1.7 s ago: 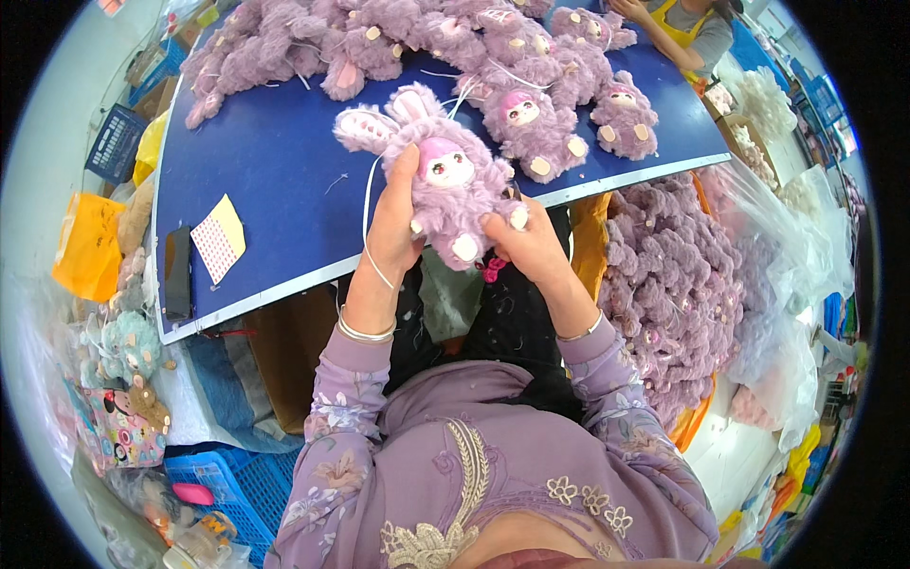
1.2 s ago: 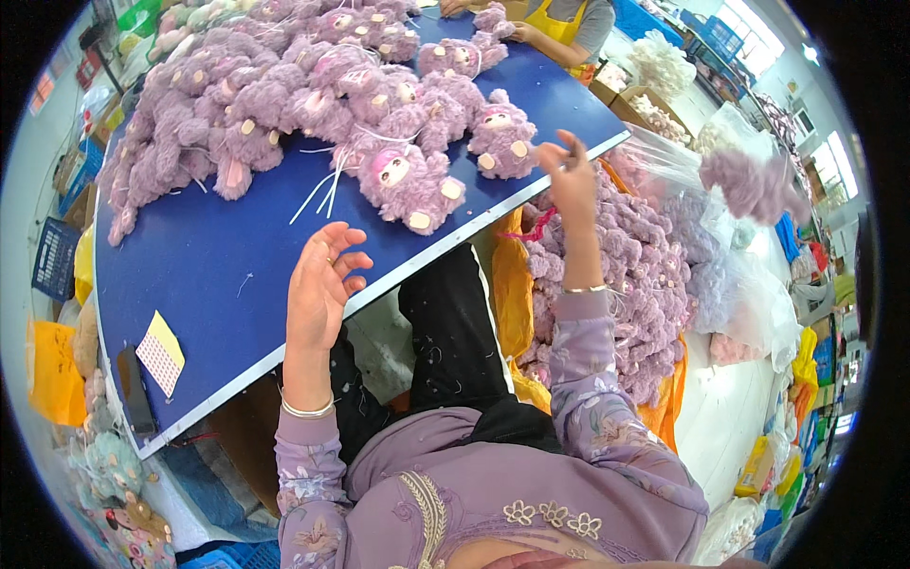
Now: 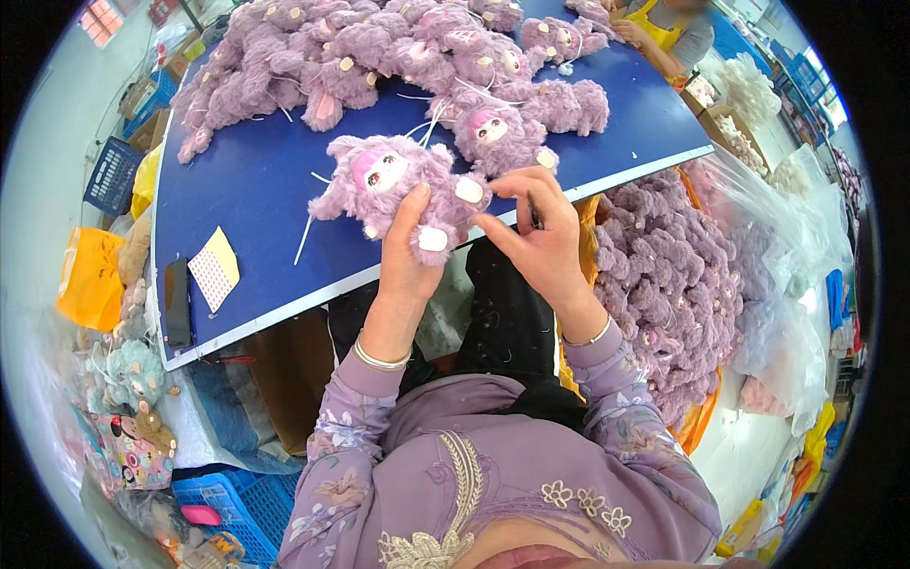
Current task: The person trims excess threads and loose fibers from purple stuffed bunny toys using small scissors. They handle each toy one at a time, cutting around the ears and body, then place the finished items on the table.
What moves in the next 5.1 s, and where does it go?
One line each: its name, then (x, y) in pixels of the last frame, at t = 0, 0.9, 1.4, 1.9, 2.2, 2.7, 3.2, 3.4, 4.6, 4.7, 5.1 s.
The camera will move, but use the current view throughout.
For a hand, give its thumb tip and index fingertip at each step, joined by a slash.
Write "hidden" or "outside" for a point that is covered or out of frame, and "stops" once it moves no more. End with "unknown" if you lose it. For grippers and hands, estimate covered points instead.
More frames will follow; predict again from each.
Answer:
purple plush bunny: (401, 188) (379, 193) (346, 192) (371, 184) (304, 209) (340, 195) (354, 194) (362, 197) (439, 227) (445, 228) (433, 221)
small scissors with pink cord: (536, 211) (513, 190) (493, 213) (591, 211) (540, 231) (459, 262) (492, 219) (490, 211) (500, 164) (506, 160) (506, 138)
left hand: (418, 187)/(439, 177) (387, 191)/(409, 178) (348, 192)/(361, 175) (342, 195)/(347, 171) (280, 211)/(299, 187) (306, 195)/(338, 169) (364, 214)/(366, 182) (375, 229)/(379, 193) (440, 275)/(426, 225) (439, 270)/(432, 228) (410, 259)/(406, 221)
right hand: (487, 214)/(497, 193) (489, 193)/(480, 203) (471, 222)/(479, 230) (578, 202)/(596, 231) (532, 297)/(519, 287) (442, 270)/(425, 251) (465, 222)/(456, 217) (457, 216)/(451, 204) (449, 174)/(446, 167) (458, 171)/(453, 166) (453, 127)/(449, 134)

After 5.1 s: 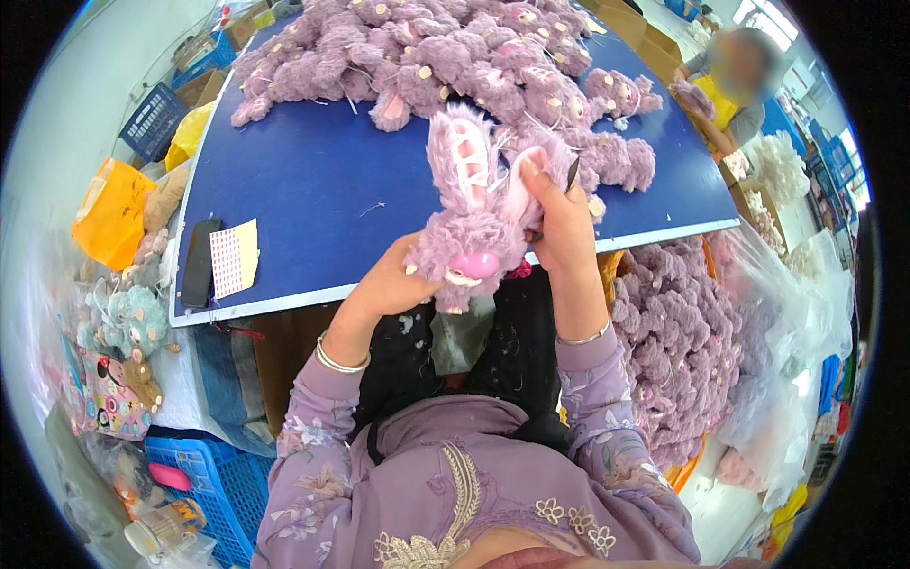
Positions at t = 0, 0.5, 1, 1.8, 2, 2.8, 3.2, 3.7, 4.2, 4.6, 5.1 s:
purple plush bunny: (473, 242) (418, 145) (401, 164) (405, 168) (403, 168) (409, 170) (394, 180) (386, 178) (391, 178) (390, 178) (387, 196)
small scissors with pink cord: (570, 181) (468, 81) (451, 99) (412, 112) (416, 109) (412, 112) (407, 123) (415, 122) (410, 119) (415, 115) (405, 131)
left hand: (453, 273)/(454, 237) (420, 140)/(407, 126) (400, 132)/(397, 142) (388, 130)/(390, 153) (387, 127)/(394, 146) (395, 131)/(400, 150) (372, 117)/(387, 126) (357, 117)/(369, 117) (373, 123)/(375, 125) (368, 116)/(375, 119) (365, 125)/(377, 129)
right hand: (526, 160)/(519, 165) (428, 76)/(423, 90) (456, 76)/(434, 94) (407, 110)/(416, 104) (417, 105)/(422, 100) (405, 104)/(406, 113) (393, 115)/(400, 125) (387, 135)/(409, 138) (380, 126)/(392, 136) (385, 120)/(383, 129) (383, 140)/(394, 156)

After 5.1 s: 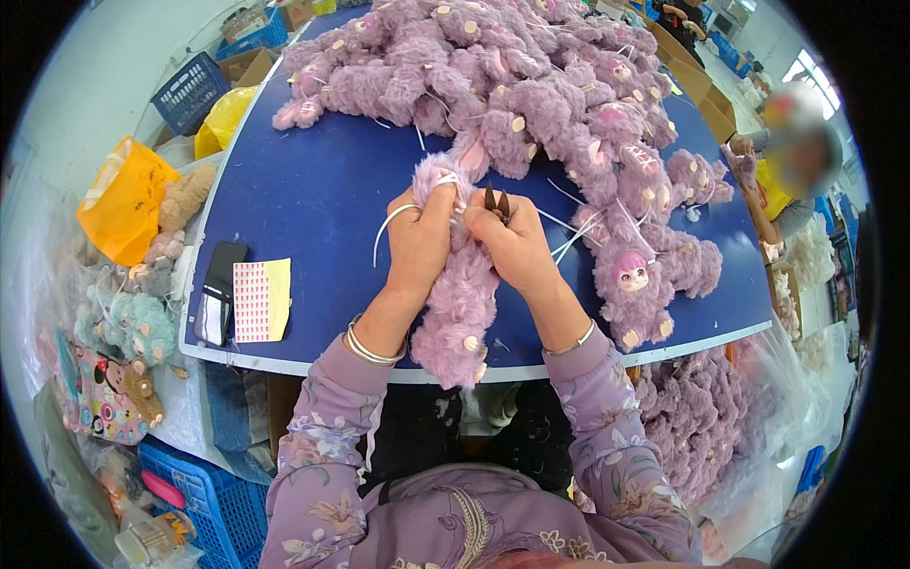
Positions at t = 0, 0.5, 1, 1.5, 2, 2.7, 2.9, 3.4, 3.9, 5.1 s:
purple plush bunny: (461, 282) (453, 264) (449, 264) (454, 266) (454, 266) (475, 258) (476, 264) (468, 253) (463, 252) (459, 254)
small scissors with pink cord: (496, 208) (501, 183) (488, 201) (483, 200) (485, 199) (525, 180) (519, 182) (565, 160) (518, 197) (502, 213)
left hand: (447, 185)/(459, 192) (434, 172)/(452, 180) (433, 172)/(452, 182) (434, 173)/(452, 184) (438, 177)/(455, 181) (484, 226)/(474, 196) (489, 219)/(482, 207) (464, 199)/(473, 205) (453, 195)/(465, 199) (448, 193)/(462, 194)
right hand: (468, 213)/(478, 235) (496, 182)/(485, 199) (471, 208)/(482, 204) (468, 210)/(482, 207) (474, 201)/(485, 203) (501, 177)/(501, 196) (497, 178)/(494, 195) (536, 162)/(539, 182) (488, 193)/(495, 192) (487, 220)/(501, 221)

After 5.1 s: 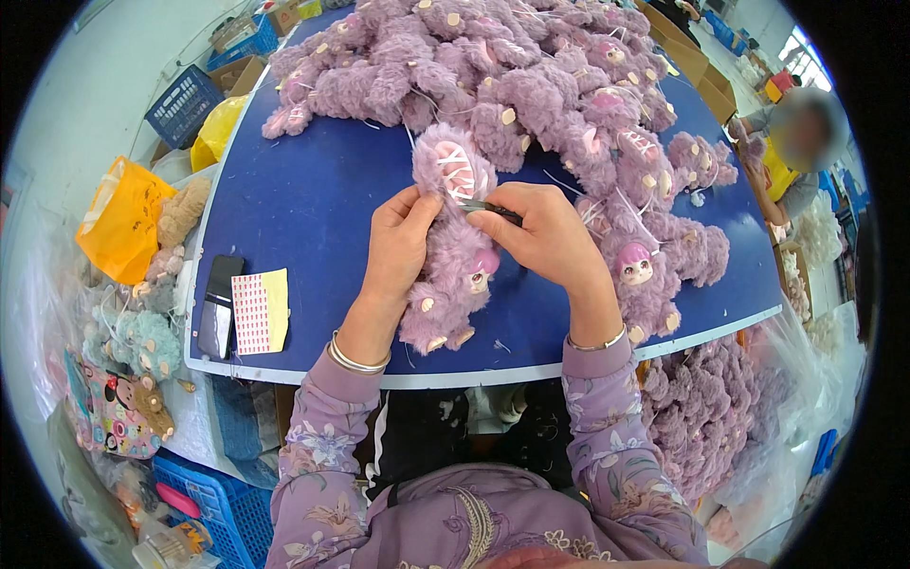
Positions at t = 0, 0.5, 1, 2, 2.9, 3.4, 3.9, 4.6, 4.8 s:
purple plush bunny: (452, 256) (453, 257) (453, 258) (458, 263) (460, 265) (460, 267) (460, 264) (498, 245) (509, 237)
small scissors with pink cord: (493, 211) (493, 210) (494, 211) (501, 217) (501, 213) (501, 209) (525, 196) (555, 163) (602, 148)
left hand: (436, 194)/(451, 193) (439, 193)/(452, 199) (442, 193)/(455, 200) (448, 202)/(461, 201) (451, 203)/(464, 196) (454, 205)/(467, 198) (451, 204)/(466, 201) (496, 280)/(496, 219) (486, 263)/(495, 214)
right hand: (477, 219)/(494, 219) (478, 219)/(497, 222) (478, 219)/(495, 221) (485, 226)/(496, 225) (484, 218)/(502, 221) (484, 213)/(505, 217) (502, 191)/(507, 202) (524, 154)/(523, 166) (570, 142)/(568, 150)

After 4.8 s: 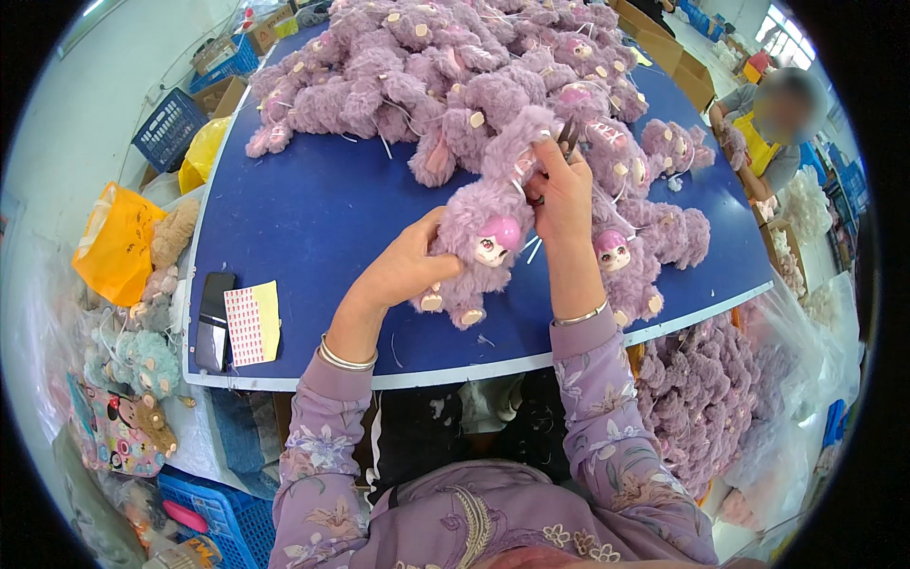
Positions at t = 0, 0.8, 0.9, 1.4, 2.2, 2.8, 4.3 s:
purple plush bunny: (483, 235) (402, 280) (445, 315) (516, 375) (582, 369) (648, 367) hidden
purple plush bunny: (621, 265) (621, 265) (621, 265) (621, 265) (621, 265) (621, 265) (529, 341)
small scissors with pink cord: (567, 141) (613, 250) (594, 298) (651, 352) (616, 391) hidden (591, 365)
left hand: (462, 261)/(469, 214) (385, 317)/(381, 246) (425, 362)/(416, 281) (485, 414)/(500, 345) (582, 365)/(575, 353) (637, 331)/(636, 299) (543, 373)/(523, 307)
right hand: (535, 138)/(534, 146) (592, 240)/(565, 252) (577, 291)/(549, 304) (625, 344)/(611, 345) (577, 419)/(600, 371) (639, 396)/(650, 364) (549, 385)/(564, 343)

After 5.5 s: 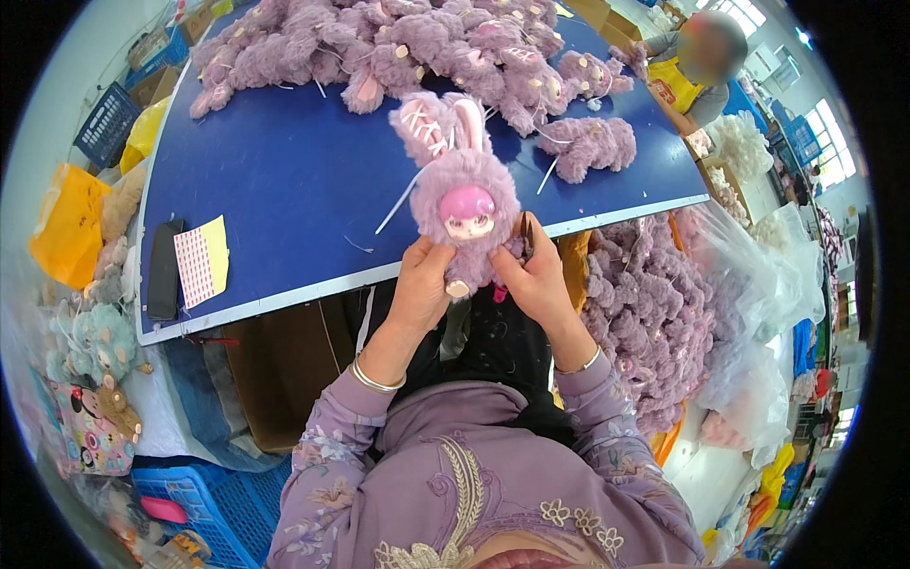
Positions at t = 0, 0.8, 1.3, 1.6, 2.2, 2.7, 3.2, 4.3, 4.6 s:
purple plush bunny: (589, 145) (587, 145) (532, 205) (488, 213) (500, 235) (494, 259) (496, 300) (479, 336) (481, 337)
small scissors with pink cord: (525, 236) (585, 179) (629, 168) (579, 169) (548, 213) (541, 231) hidden (506, 302) (524, 277)
left hand: (453, 241)/(470, 226) (472, 231)/(490, 226) (528, 255)/(502, 186) (507, 247)/(499, 218) (506, 289)/(501, 247) (454, 178)/(465, 196) (466, 226)/(473, 238) (474, 269)/(485, 295) (473, 272)/(482, 295)
right hand: (494, 248)/(503, 241) (565, 172)/(590, 159) (604, 175)/(584, 170) (553, 178)/(540, 159) (504, 264)/(506, 201) (501, 295)/(508, 221) (502, 336)/(496, 278) (494, 303)/(497, 295) (507, 283)/(504, 293)

